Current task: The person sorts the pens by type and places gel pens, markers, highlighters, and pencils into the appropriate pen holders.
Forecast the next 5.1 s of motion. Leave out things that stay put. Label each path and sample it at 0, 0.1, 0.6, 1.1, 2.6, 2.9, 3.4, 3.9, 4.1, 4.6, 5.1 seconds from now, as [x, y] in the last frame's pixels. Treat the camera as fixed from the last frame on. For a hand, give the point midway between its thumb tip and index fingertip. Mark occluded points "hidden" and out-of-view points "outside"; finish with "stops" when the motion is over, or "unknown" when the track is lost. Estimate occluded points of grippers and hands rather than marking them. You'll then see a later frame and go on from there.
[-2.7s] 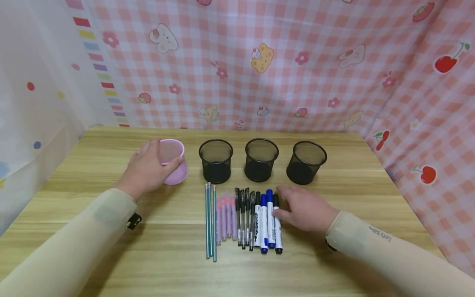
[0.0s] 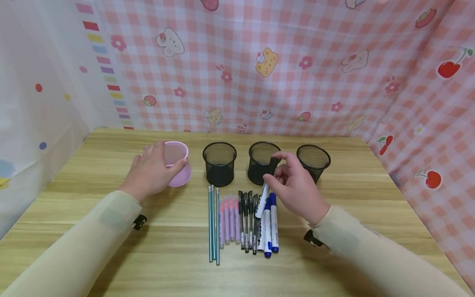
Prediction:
white marker with black cap: [266, 190] [262, 185] [240, 170] [227, 155] [205, 147] [203, 147] [198, 150] [189, 154] [187, 155] [183, 156] [180, 158]
right hand: [266, 167] [264, 164] [250, 152] [241, 138] [220, 136] [218, 137] [214, 141] [207, 146] [205, 147] [201, 149] [199, 150]

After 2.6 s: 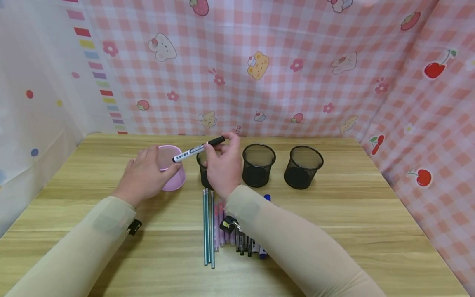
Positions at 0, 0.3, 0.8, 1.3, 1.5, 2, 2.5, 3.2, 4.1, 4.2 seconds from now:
white marker with black cap: [198, 149] [197, 150] [191, 153] [183, 157] [180, 158] [176, 160] stops
right hand: [213, 139] [211, 140] [207, 144] [200, 148] [198, 150] [194, 152] [192, 153] [205, 152] [256, 177] [259, 182]

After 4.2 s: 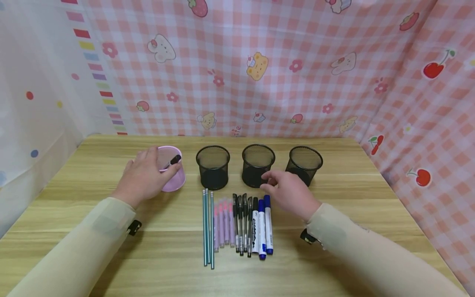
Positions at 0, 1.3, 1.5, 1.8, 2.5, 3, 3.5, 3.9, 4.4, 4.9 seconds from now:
white marker with blue cap: [269, 224] [270, 225] [273, 224] [274, 224] [274, 224] [275, 222] [273, 217] [271, 212] [265, 203] [256, 198]
right hand: [259, 182] [263, 203] [263, 202] [264, 203] [265, 202] [265, 200] [265, 193] [263, 187] [261, 179] [256, 175]

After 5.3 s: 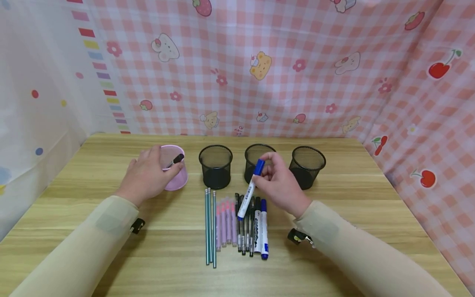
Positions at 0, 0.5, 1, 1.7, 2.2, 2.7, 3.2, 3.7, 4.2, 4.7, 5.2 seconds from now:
white marker with blue cap: [250, 191] [237, 180] [231, 169] [208, 153] [205, 149] [204, 150] [202, 150] [196, 151] [191, 153] [186, 157] [181, 159]
right hand: [254, 169] [247, 162] [246, 154] [227, 142] [223, 140] [221, 141] [218, 142] [213, 143] [209, 146] [205, 150] [201, 152]

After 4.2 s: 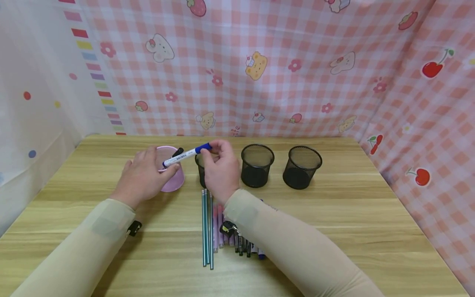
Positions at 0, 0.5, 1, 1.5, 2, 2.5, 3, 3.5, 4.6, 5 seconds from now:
white marker with blue cap: [187, 154] [182, 158] [177, 160] [173, 160] stops
white marker with blue cap: [261, 256] [261, 256] [261, 256] [261, 256] [261, 256] [261, 256] [261, 256] [261, 256] [259, 230] [260, 231]
right hand: [205, 147] [201, 151] [197, 153] [194, 156] [196, 155] [211, 160] [238, 181] [250, 192] [255, 203] [256, 205]

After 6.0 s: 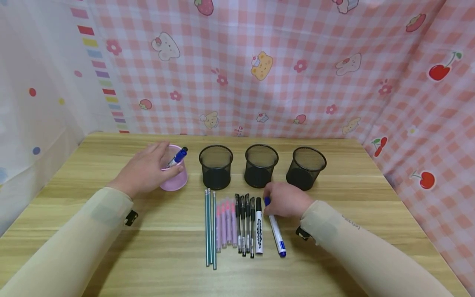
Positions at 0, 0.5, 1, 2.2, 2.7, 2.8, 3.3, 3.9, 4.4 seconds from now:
white marker with blue cap: [275, 228] [273, 219] [263, 207] [236, 179] [227, 164] [225, 163] [221, 155] [215, 155] [207, 154]
right hand: [263, 203] [261, 194] [253, 179] [244, 157] [243, 149] [241, 148] [232, 145] [225, 144] [218, 145]

